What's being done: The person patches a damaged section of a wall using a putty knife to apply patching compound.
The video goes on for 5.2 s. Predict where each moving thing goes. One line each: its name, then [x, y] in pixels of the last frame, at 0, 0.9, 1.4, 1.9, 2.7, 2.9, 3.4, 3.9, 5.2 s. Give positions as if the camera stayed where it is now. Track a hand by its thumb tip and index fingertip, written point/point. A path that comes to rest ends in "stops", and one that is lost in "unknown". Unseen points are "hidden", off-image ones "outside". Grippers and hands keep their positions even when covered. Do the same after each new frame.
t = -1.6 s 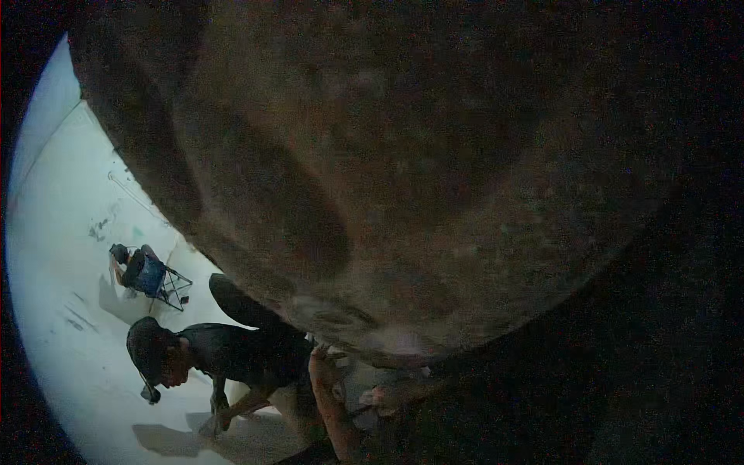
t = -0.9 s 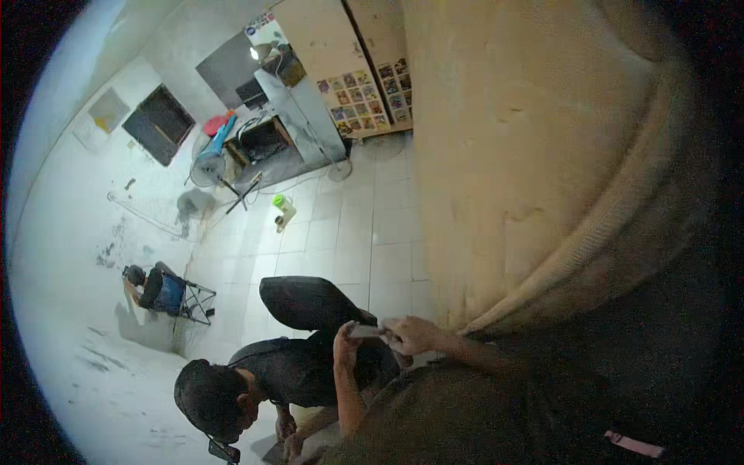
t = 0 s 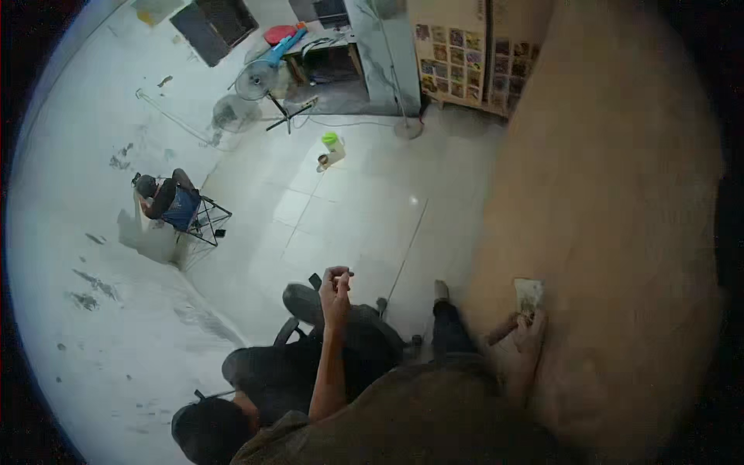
putty knife with wooden handle: [528, 305] [404, 146] [321, 139] [267, 160] [251, 170] [248, 171] [242, 175] [200, 197] [128, 203]
folded reddish-brown sandpaper: [501, 332] [407, 175] [320, 161] [273, 173] [266, 172] [262, 179] [262, 193] [247, 206] [174, 202]
left hand: [345, 274]/[347, 271] [343, 236]/[343, 243] [314, 154]/[318, 162] [274, 174]/[267, 181] [266, 176]/[269, 180] [265, 179]/[265, 185] [262, 193]/[261, 200] [249, 207]/[246, 210] [175, 199]/[170, 211]
right hand: [521, 314]/[532, 301] [409, 156]/[407, 156] [321, 147]/[320, 143] [271, 164]/[272, 165] [259, 167]/[253, 171] [256, 169]/[252, 173] [241, 172]/[243, 178] [199, 198]/[204, 200] [125, 203]/[135, 206]

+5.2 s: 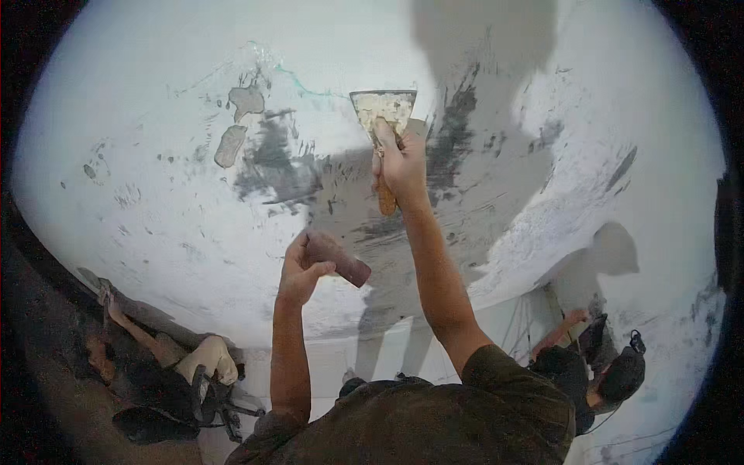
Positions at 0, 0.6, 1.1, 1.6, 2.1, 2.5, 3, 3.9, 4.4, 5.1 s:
putty knife with wooden handle: [384, 135] [393, 138] [395, 147] [393, 138] [396, 138] [396, 128] [399, 140] [399, 136] [399, 138] [402, 132]
folded reddish-brown sandpaper: [338, 259] [339, 244] [333, 190] [358, 168] [363, 167] [363, 158] [367, 166] [367, 163] [367, 163] [366, 155]
left hand: [336, 265]/[322, 243] [328, 230]/[335, 215] [358, 149]/[353, 154] [376, 120]/[376, 143] [377, 120]/[374, 143] [375, 112]/[375, 134] [382, 117]/[379, 140] [384, 113]/[381, 133] [380, 114]/[377, 135] [386, 108]/[379, 129]
right hand: [380, 126]/[374, 153] [391, 126]/[383, 149] [391, 132]/[386, 158] [393, 127]/[384, 140] [394, 130]/[383, 144] [391, 119]/[380, 127] [399, 118]/[391, 139] [404, 110]/[392, 132] stops

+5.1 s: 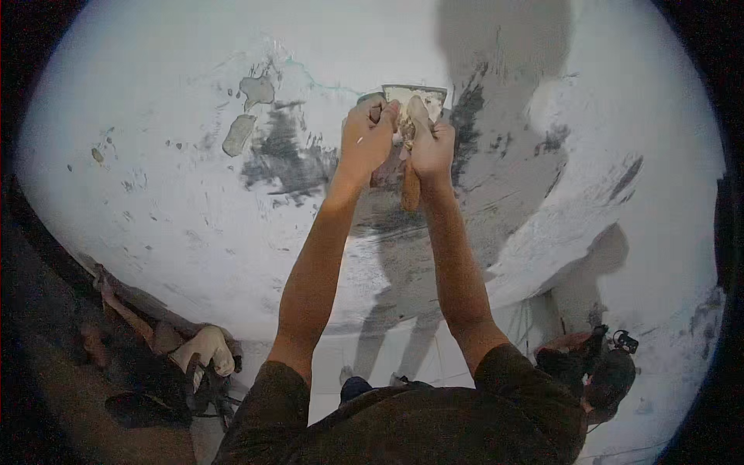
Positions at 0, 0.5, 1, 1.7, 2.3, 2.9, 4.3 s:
putty knife with wooden handle: [410, 129] [416, 136] [417, 125] [422, 128] [427, 137] [432, 132] [440, 136]
folded reddish-brown sandpaper: [374, 150] [381, 157] [383, 149] [389, 148] [395, 157] [400, 152] [408, 155]
left hand: [396, 105]/[388, 125] [401, 113]/[393, 130] [402, 104]/[396, 122] [409, 106]/[403, 125] [416, 111]/[407, 131] [421, 105]/[409, 126] [432, 108]/[420, 125]
right hand: [414, 103]/[405, 129] [424, 108]/[413, 131] [424, 104]/[413, 130] [433, 104]/[420, 132] [435, 115]/[429, 141] [444, 107]/[428, 127] [452, 113]/[440, 133]

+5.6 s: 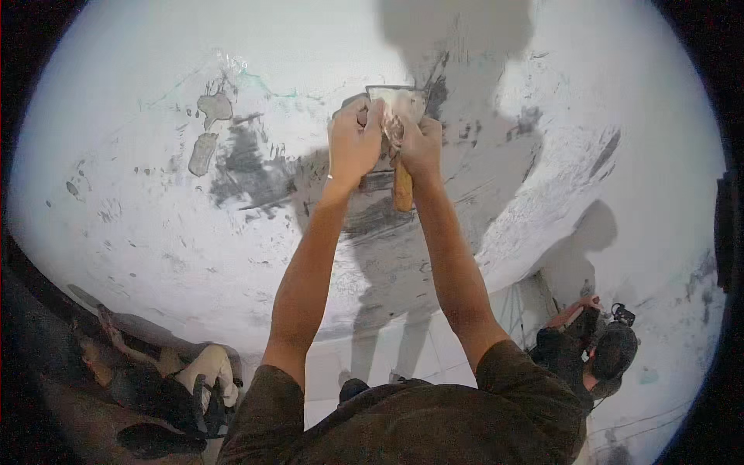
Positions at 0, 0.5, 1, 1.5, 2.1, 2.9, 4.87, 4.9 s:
putty knife with wooden handle: [396, 129] [393, 120] [388, 129] [385, 115] [384, 129] [386, 125] [376, 135] [377, 137]
folded reddish-brown sandpaper: [360, 151] [357, 141] [354, 153] [349, 137] [350, 151] [352, 149] [341, 158] [344, 160]
left hand: [378, 102]/[370, 124] [376, 94]/[368, 113] [371, 102]/[366, 121] [369, 85]/[364, 108] [367, 100]/[360, 122] [367, 97]/[361, 115] [358, 106]/[356, 129] [359, 110]/[357, 132]
right hand: [403, 100]/[391, 127] [399, 92]/[389, 119] [396, 99]/[389, 130] [392, 83]/[385, 116] [391, 95]/[383, 124] [391, 93]/[381, 110] [381, 103]/[370, 124] [382, 107]/[370, 128]

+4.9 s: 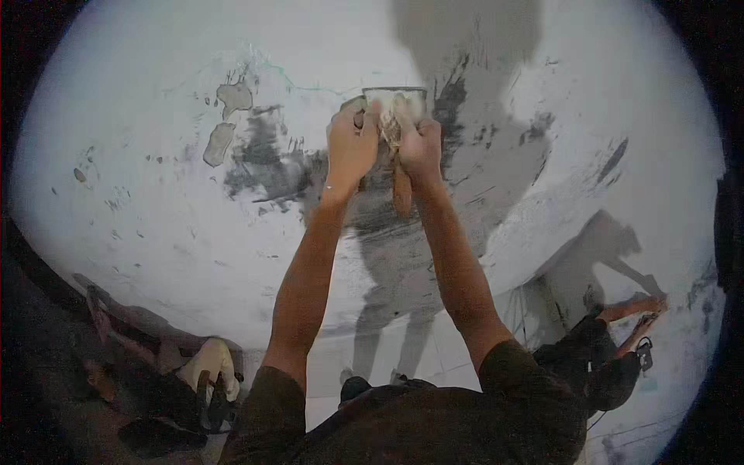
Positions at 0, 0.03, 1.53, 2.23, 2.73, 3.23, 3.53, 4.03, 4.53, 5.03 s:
putty knife with wooden handle: [394, 133] [395, 134] [391, 130] [392, 123] [394, 122] [401, 122] [403, 122] [404, 120] [402, 126] [403, 118]
folded reddish-brown sandpaper: [359, 153] [361, 156] [358, 153] [358, 145] [357, 143] [365, 143] [366, 143] [367, 140] [366, 145] [367, 138]
left hand: [377, 103]/[374, 125] [378, 106]/[375, 129] [373, 103]/[367, 125] [375, 92]/[369, 117] [376, 93]/[373, 115] [385, 92]/[378, 114] [386, 94]/[378, 116] [388, 89]/[382, 109] [385, 94]/[376, 116] [388, 87]/[381, 115]
right hand: [401, 101]/[388, 121] [401, 105]/[388, 125] [400, 98]/[389, 124] [400, 94]/[397, 126] [398, 93]/[393, 122] [408, 90]/[401, 120] [409, 92]/[402, 121] [411, 96]/[408, 123] [406, 93]/[395, 121] [410, 87]/[400, 112]

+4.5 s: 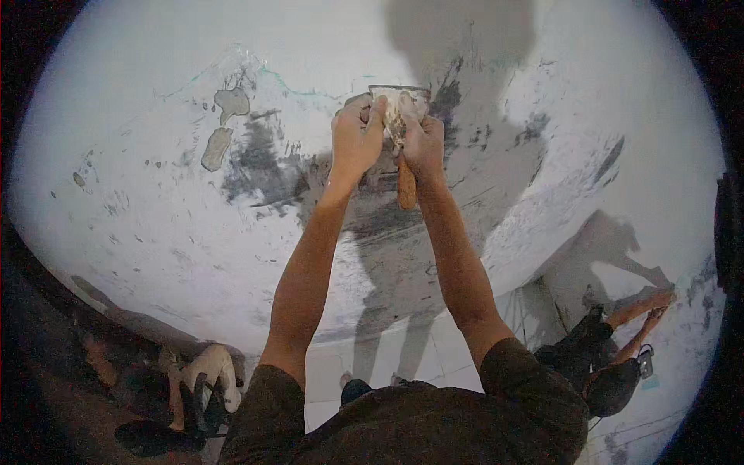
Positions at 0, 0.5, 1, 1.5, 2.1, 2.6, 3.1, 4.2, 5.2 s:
putty knife with wooden handle: [399, 129] [400, 122] [396, 127] [405, 122] [408, 120] [417, 129] [420, 115] [423, 138] [427, 138]
folded reddish-brown sandpaper: [364, 149] [364, 141] [361, 148] [370, 141] [374, 140] [387, 146] [388, 132] [394, 155] [397, 153]
left hand: [382, 98]/[374, 120] [384, 91]/[378, 119] [379, 97]/[373, 121] [389, 91]/[381, 116] [391, 90]/[381, 114] [406, 95]/[394, 115] [404, 84]/[395, 102] [414, 107]/[403, 126] [414, 105]/[405, 122]
right hand: [403, 97]/[392, 125] [407, 91]/[397, 116] [403, 95]/[393, 125] [412, 95]/[401, 122] [416, 91]/[406, 122] [429, 101]/[417, 128] [431, 90]/[418, 116] [432, 113]/[422, 136] [436, 110]/[422, 121]

